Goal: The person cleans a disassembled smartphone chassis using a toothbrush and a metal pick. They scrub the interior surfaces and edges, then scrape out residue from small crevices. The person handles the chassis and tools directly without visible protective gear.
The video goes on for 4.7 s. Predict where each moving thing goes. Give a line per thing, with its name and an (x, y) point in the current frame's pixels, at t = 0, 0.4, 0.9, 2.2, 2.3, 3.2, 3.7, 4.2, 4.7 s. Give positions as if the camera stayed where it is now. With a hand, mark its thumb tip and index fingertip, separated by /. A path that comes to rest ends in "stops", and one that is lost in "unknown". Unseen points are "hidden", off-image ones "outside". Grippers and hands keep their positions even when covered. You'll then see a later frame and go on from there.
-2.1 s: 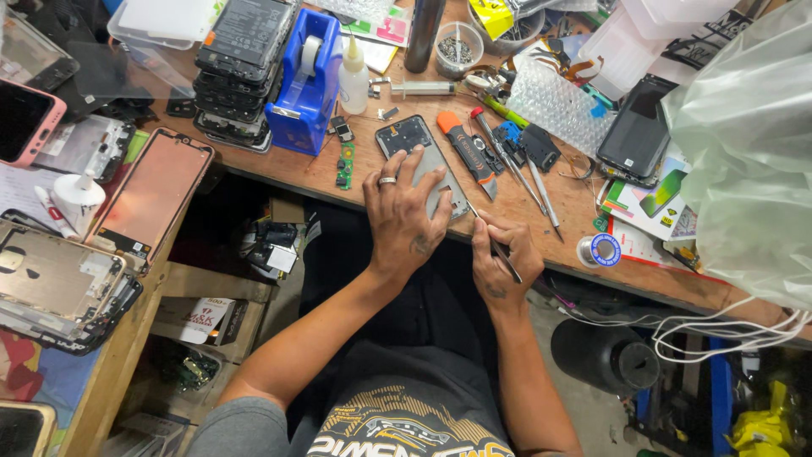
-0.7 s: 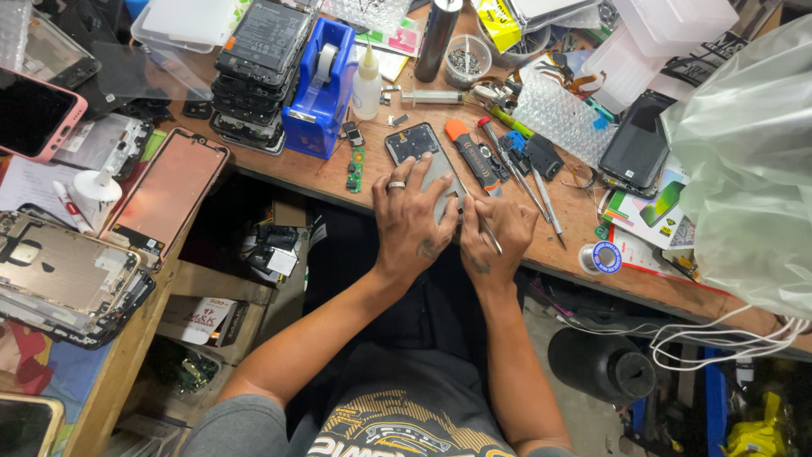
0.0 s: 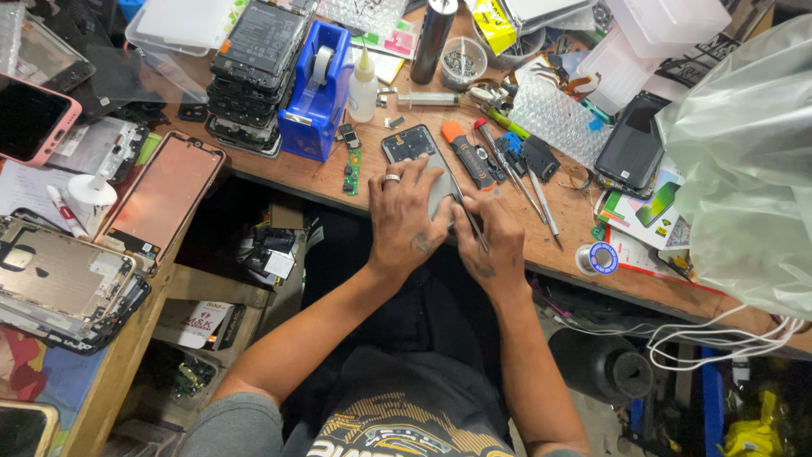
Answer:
grey smartphone chassis: (425, 175) (428, 175) (429, 176) (429, 175) (428, 176) (426, 177) (437, 207) stops
thin metal pick: (472, 223) (488, 244) (489, 242) (482, 220) (471, 196) (462, 160) (484, 205) (474, 209) (473, 209)
left hand: (447, 202)/(437, 169) (439, 186)/(429, 148) (439, 185)/(430, 150) (441, 187)/(432, 150) (440, 187)/(432, 151) (442, 189)/(434, 151) (445, 201)/(440, 170) (445, 201)/(438, 172) (448, 199)/(439, 179)
right hand: (459, 205)/(468, 201) (476, 224)/(477, 216) (478, 222)/(479, 214) (468, 204)/(470, 194) (459, 181)/(460, 175) (450, 154)/(453, 146) (470, 192)/(470, 183) (461, 194)/(464, 183) (462, 193)/(464, 184)

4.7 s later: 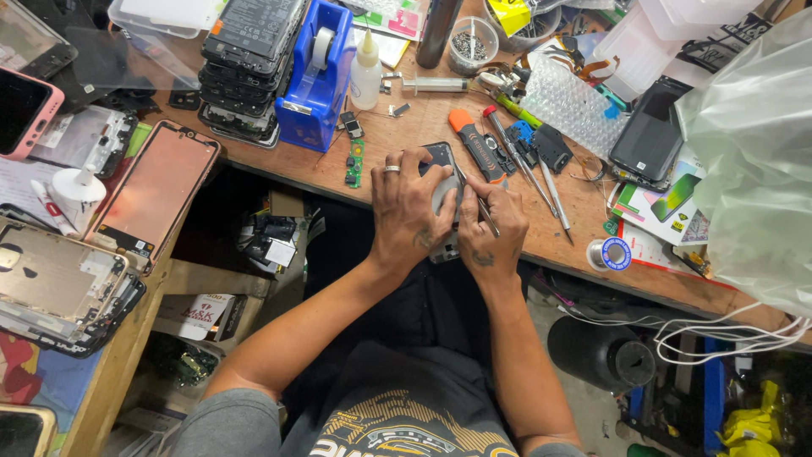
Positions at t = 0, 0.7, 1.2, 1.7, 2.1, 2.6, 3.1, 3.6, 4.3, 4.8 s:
grey smartphone chassis: (440, 202) (438, 202) (439, 202) (439, 213) (427, 184) (419, 190) (407, 189) stops
thin metal pick: (481, 206) (476, 202) (474, 200) (489, 202) (491, 205) (485, 213) (494, 225) (496, 215) (488, 238) (489, 235)
left hand: (454, 195)/(445, 173) (451, 191)/(443, 178) (450, 194)/(443, 182) (452, 209)/(455, 191) (459, 196)/(446, 155) (449, 206)/(439, 159) (429, 218)/(440, 179) (432, 214)/(440, 178) stops
right hand: (470, 189)/(471, 180) (462, 184)/(465, 177) (460, 183)/(463, 172) (477, 189)/(481, 181) (482, 190)/(485, 184) (473, 194)/(477, 186) (485, 207)/(486, 202) (481, 202)/(482, 194) (477, 221)/(482, 217) (479, 219)/(483, 214)

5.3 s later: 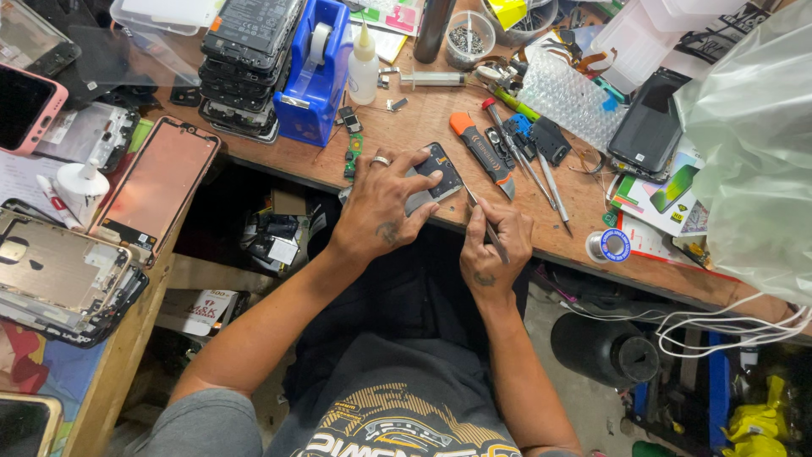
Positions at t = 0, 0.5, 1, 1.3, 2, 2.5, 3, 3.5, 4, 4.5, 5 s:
thin metal pick: (488, 227) (482, 219) (482, 216) (486, 217) (482, 216) (474, 216) (476, 218) (477, 214) (486, 213) (543, 209) (554, 195)
left hand: (434, 210)/(437, 178) (433, 209)/(437, 178) (434, 209)/(439, 179) (434, 211)/(439, 180) (434, 209)/(438, 178) (432, 210)/(437, 177) (432, 208)/(436, 176) (431, 206)/(434, 174) (430, 209)/(436, 175) (443, 207)/(428, 157) (434, 216)/(444, 181)
right hand: (478, 208)/(481, 203) (471, 201)/(474, 198) (470, 193)/(475, 190) (475, 202)/(478, 197) (470, 200)/(475, 194) (462, 201)/(468, 193) (461, 200)/(465, 195) (467, 202)/(472, 197) (470, 205)/(475, 194) (527, 196)/(523, 200) (555, 194)/(538, 196)

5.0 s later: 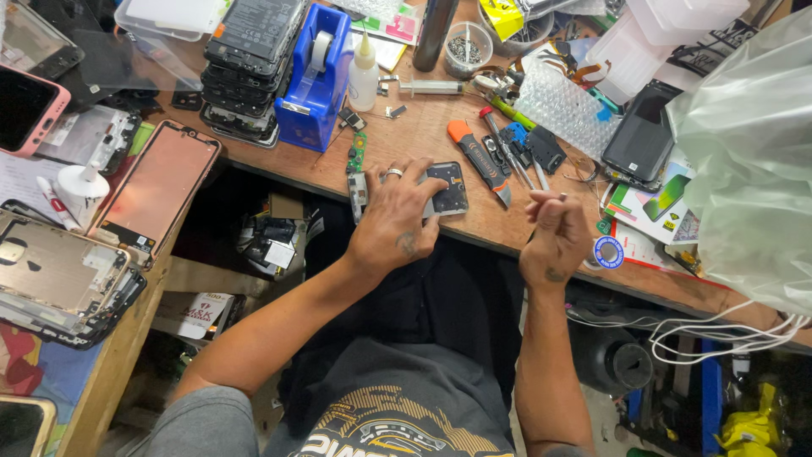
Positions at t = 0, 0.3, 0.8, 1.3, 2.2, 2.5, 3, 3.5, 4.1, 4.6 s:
grey smartphone chassis: (409, 192) (411, 192) (416, 203) (432, 215) (406, 198) (410, 192) (413, 196) (410, 183) (421, 184) (418, 179)
thin metal pick: (551, 199) (549, 222) (509, 231) (570, 231) (494, 208) (500, 198) stops
green and white toothbrush: (488, 84) (488, 84) (488, 84) (488, 84) (488, 84) (488, 84) (488, 84) (528, 67) (530, 175) (463, 226)
bubble wrap sheet: (565, 108) (565, 108) (565, 108) (565, 108) (565, 108) (565, 108) (567, 58) (554, 40) (576, 74) (576, 74)
small green circuit board: (357, 152) (360, 149) (363, 172) (362, 143) stops
left hand: (432, 219)/(442, 186) (448, 222)/(447, 184) (455, 231)/(450, 172) (471, 244)/(474, 199) (445, 239)/(445, 191) (374, 206)/(361, 208) (376, 210)/(348, 210) (376, 188)/(350, 177) (383, 183)/(381, 189) (380, 195)/(373, 198)
right hand: (552, 198)/(535, 200) (535, 211)/(535, 209) (490, 218)/(502, 225) (568, 233)/(567, 212) (479, 235)/(482, 193) (528, 183)/(531, 161) (549, 105)/(547, 89) (536, 75)/(539, 69) (533, 209)/(540, 181) (468, 244)/(473, 232)

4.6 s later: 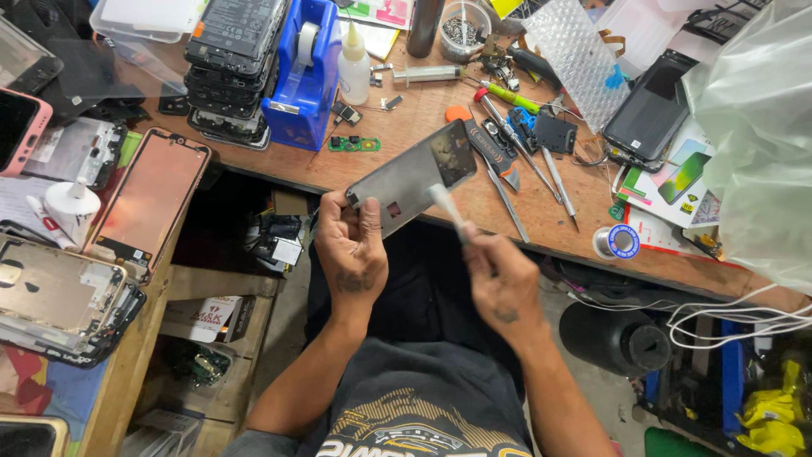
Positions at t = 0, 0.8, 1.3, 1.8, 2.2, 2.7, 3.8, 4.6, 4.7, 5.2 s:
grey smartphone chassis: (412, 180) (403, 188) (396, 183) (385, 195) (388, 192) (380, 182) (401, 177) (401, 184) stops
thin metal pick: (506, 202) (506, 202) (506, 202) (506, 202) (506, 202) (499, 191) (511, 210) (501, 217) (511, 223) (494, 247)
green and white toothbrush: (462, 230) (514, 207) (496, 226) (477, 232) (509, 176) (530, 163) stops
left hand: (374, 199)/(367, 203) (357, 206)/(351, 207) (355, 205)/(344, 204) (348, 207)/(339, 209) (361, 191)/(346, 182) (365, 188)/(342, 170) (403, 186)/(345, 142) (457, 215)/(450, 171) (456, 210)/(450, 170) (458, 206)/(446, 150)
right hand: (469, 243)/(473, 231) (509, 223)/(514, 206) (494, 239)/(500, 218) (480, 248)/(482, 223) (516, 191)/(519, 172) (499, 205)/(513, 198) (490, 198)/(492, 190) (487, 202)/(484, 190) (501, 202)/(500, 188) (482, 222)/(477, 212)

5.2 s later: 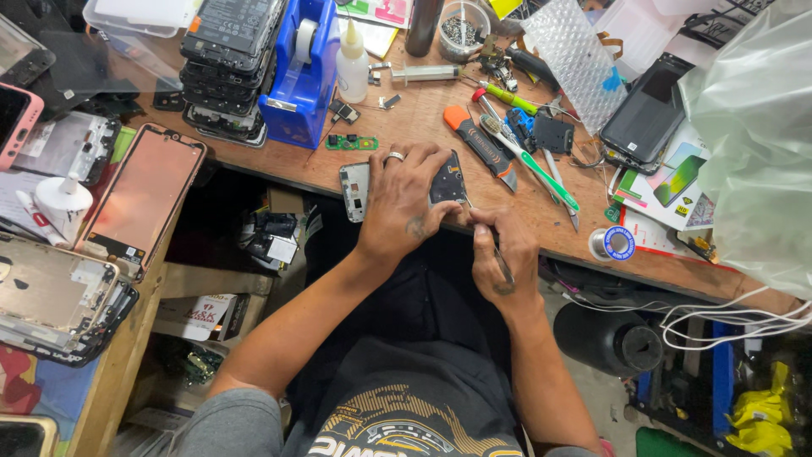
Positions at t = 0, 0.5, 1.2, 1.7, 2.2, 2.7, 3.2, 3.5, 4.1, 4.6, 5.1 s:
thin metal pick: (494, 248) (486, 253) (483, 251) (487, 247) (483, 253) (474, 246) (485, 250) (485, 252) (474, 245) (486, 250) (480, 243)
right hand: (482, 222)/(477, 212) (481, 226)/(478, 216) (480, 219)/(476, 208) (482, 218)/(479, 207) (478, 213)/(475, 203) (470, 216)/(469, 202) (479, 215)/(477, 203) (477, 219)/(475, 207) (469, 214)/(469, 197) (478, 212)/(475, 202) (479, 210)/(477, 200)

